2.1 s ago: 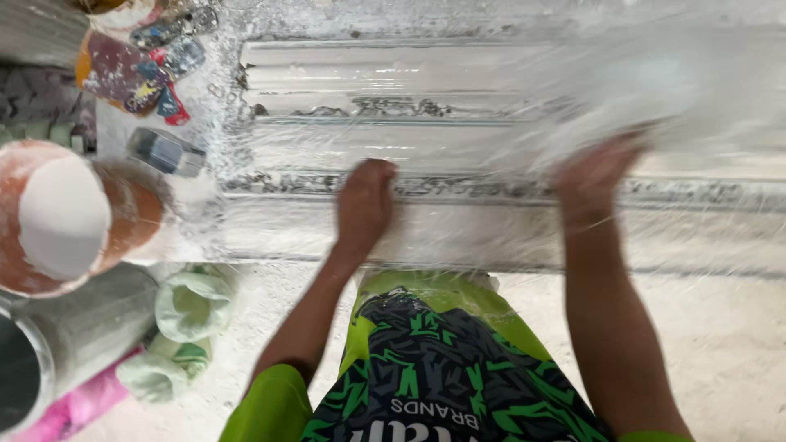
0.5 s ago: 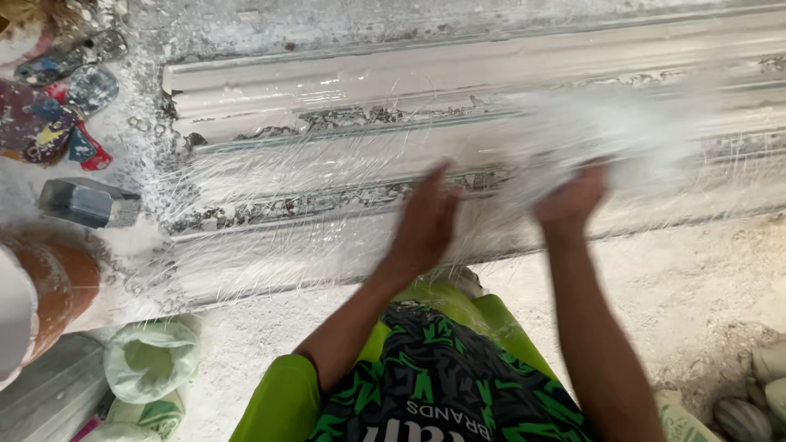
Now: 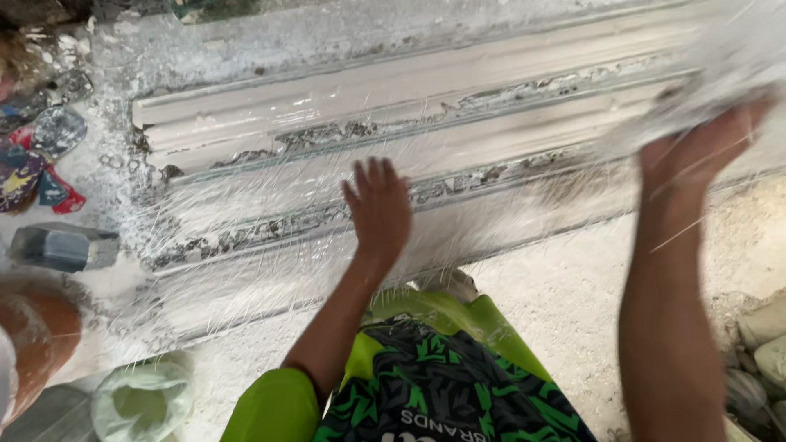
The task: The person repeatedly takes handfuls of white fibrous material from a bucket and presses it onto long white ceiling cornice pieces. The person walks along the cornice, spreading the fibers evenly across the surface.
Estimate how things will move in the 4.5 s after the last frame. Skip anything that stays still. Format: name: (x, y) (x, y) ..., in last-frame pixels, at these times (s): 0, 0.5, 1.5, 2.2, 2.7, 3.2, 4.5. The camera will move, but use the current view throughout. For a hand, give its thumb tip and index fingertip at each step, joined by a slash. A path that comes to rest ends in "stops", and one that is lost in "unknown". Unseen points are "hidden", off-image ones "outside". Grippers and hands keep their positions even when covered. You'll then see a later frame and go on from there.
bundle of white fiber strands: (718, 80) (701, 88) (643, 91) (637, 113) outside outside outside
left hand: (414, 179)/(397, 164) (455, 182)/(456, 183) (556, 157)/(533, 145) (582, 178)/(580, 169) (540, 151)/(516, 139) (554, 151)/(545, 148) (550, 144)/(544, 149)
right hand: (730, 111)/(699, 90) (684, 119)/(658, 104) (645, 94)/(616, 91) (646, 125)/(617, 125) outside outside outside/(779, 64)

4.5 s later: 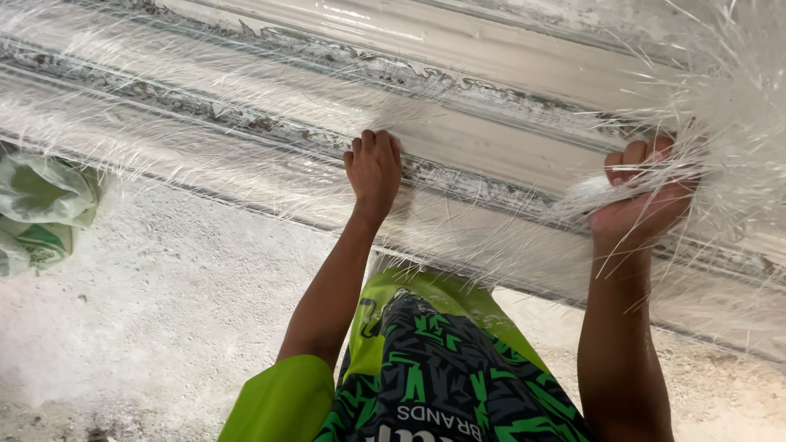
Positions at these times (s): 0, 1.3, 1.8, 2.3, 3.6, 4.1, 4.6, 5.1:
bundle of white fiber strands: (706, 153) (524, 138) outside outside outside outside outside outside
left hand: (392, 138)/(385, 141) (436, 195)/(438, 188) (427, 146)/(413, 113) (453, 160)/(443, 127) (587, 208)/(580, 210) (638, 236)/(628, 212) (459, 137)/(460, 141) (359, 101)/(331, 82)
right hand: (696, 151)/(659, 170) (512, 151)/(497, 143) (781, 160)/(750, 127) outside outside outside outside outside

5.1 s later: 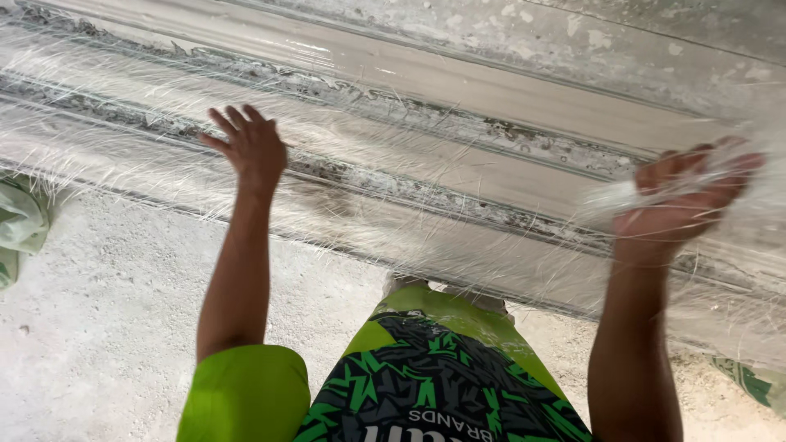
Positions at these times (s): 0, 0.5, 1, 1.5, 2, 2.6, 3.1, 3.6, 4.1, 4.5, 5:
bundle of white fiber strands: (706, 178) (640, 195) outside outside outside outside outside outside outside outside outside
left hand: (277, 111)/(252, 95) (502, 221)/(498, 230) (451, 180)/(443, 164) (575, 228)/(564, 232) (466, 180)/(455, 186) (613, 231)/(604, 234) (673, 262)/(662, 258) (541, 196)/(527, 176) (660, 242)/(647, 245) (672, 248)/(659, 214) (646, 223)/(624, 209)
right hand: (740, 178)/(694, 164) (622, 194)/(599, 189) outside outside outside outside outside outside outside outside outside

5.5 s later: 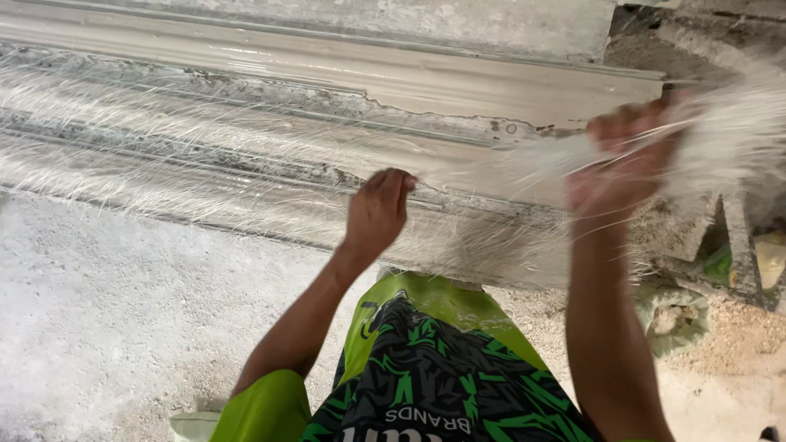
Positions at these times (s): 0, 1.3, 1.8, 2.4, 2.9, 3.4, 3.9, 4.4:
bundle of white fiber strands: (675, 141) (739, 183) (702, 185) outside outside outside outside outside
left hand: (411, 181)/(411, 187) (488, 206)/(492, 209) (538, 221)/(533, 208) (499, 191)/(493, 188) (605, 223)/(593, 227) (629, 230)/(621, 212) (593, 201)/(585, 200) (606, 193)/(597, 190)
right hand: (683, 128)/(667, 103) (723, 171)/(693, 166) (715, 183)/(681, 183) outside outside outside outside outside

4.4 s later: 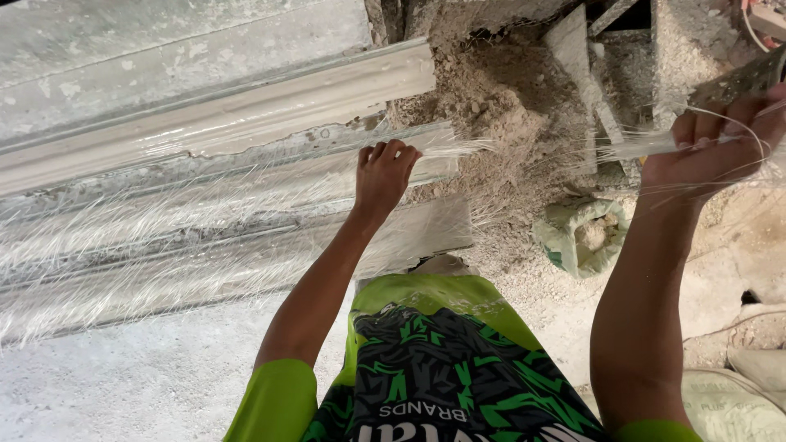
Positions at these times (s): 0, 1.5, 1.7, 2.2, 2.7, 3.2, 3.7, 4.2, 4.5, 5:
bundle of white fiber strands: (700, 141) (659, 100) (561, 108) (539, 23) (375, 122) (71, 161) outside outside outside outside
left hand: (420, 155)/(415, 155) (404, 147)/(403, 124) (436, 162)/(435, 141) (293, 174)/(289, 180) (144, 201)/(145, 202) (3, 223)/(9, 219) outside outside outside outside
right hand: outside/(746, 124) (664, 73)/(629, 74) (547, 94)/(519, 96) outside/(570, 3) (390, 76)/(385, 111) (53, 136)/(56, 152) outside outside outside outside

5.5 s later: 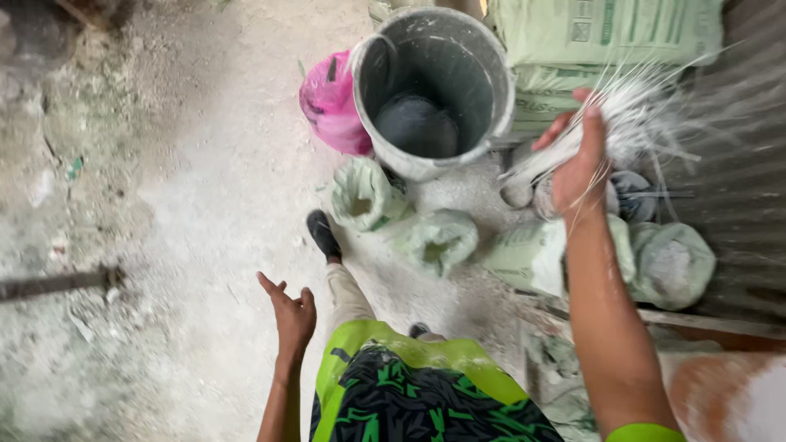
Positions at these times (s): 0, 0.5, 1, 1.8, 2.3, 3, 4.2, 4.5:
tuft of curled white fiber strands: hidden (426, 140) (426, 140) (426, 140) (449, 159) (452, 116) (443, 117) (443, 132)
left hand: (305, 287)/(257, 274) (341, 97)/(338, 52) (437, 106)/(435, 97) (440, 171)/(435, 143) (436, 159)/(442, 152) (430, 124)/(436, 109) (427, 118)/(445, 101) (420, 123)/(447, 107)
right hand: (587, 115)/(567, 102) (474, 123)/(486, 114) (466, 129)/(468, 131) (435, 204)/(435, 206) (446, 197)/(439, 198) (439, 196)/(437, 197) stops

